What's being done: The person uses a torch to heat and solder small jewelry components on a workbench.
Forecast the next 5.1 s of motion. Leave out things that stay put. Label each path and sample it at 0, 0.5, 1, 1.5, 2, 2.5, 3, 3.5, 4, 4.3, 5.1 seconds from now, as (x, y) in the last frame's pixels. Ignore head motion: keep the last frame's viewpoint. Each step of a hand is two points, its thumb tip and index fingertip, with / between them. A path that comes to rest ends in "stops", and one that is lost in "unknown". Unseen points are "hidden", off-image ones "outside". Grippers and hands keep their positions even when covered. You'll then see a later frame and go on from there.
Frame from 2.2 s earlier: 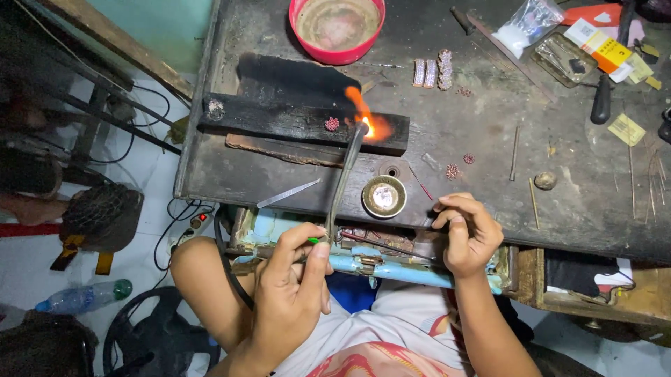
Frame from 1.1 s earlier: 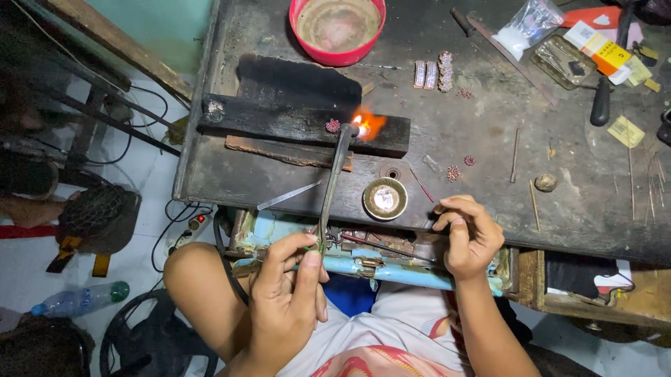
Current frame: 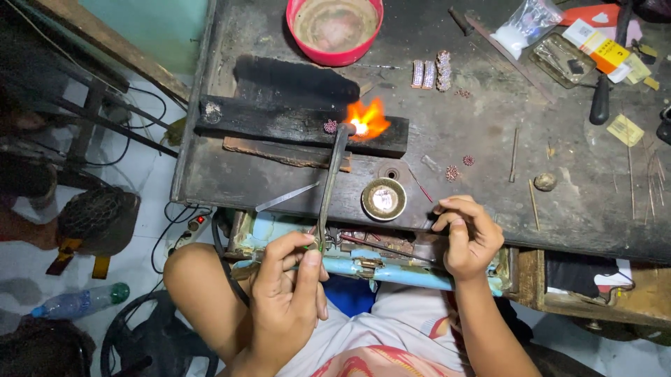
left hand: (314, 259)/(315, 242) (313, 257)/(316, 240) (317, 257)/(317, 240) (315, 257)/(317, 239) (314, 254)/(316, 238) (313, 252)/(315, 236) (315, 252)/(315, 238) (307, 250)/(310, 236) (305, 246)/(310, 232) (305, 247)/(311, 233) (311, 252)/(314, 235)

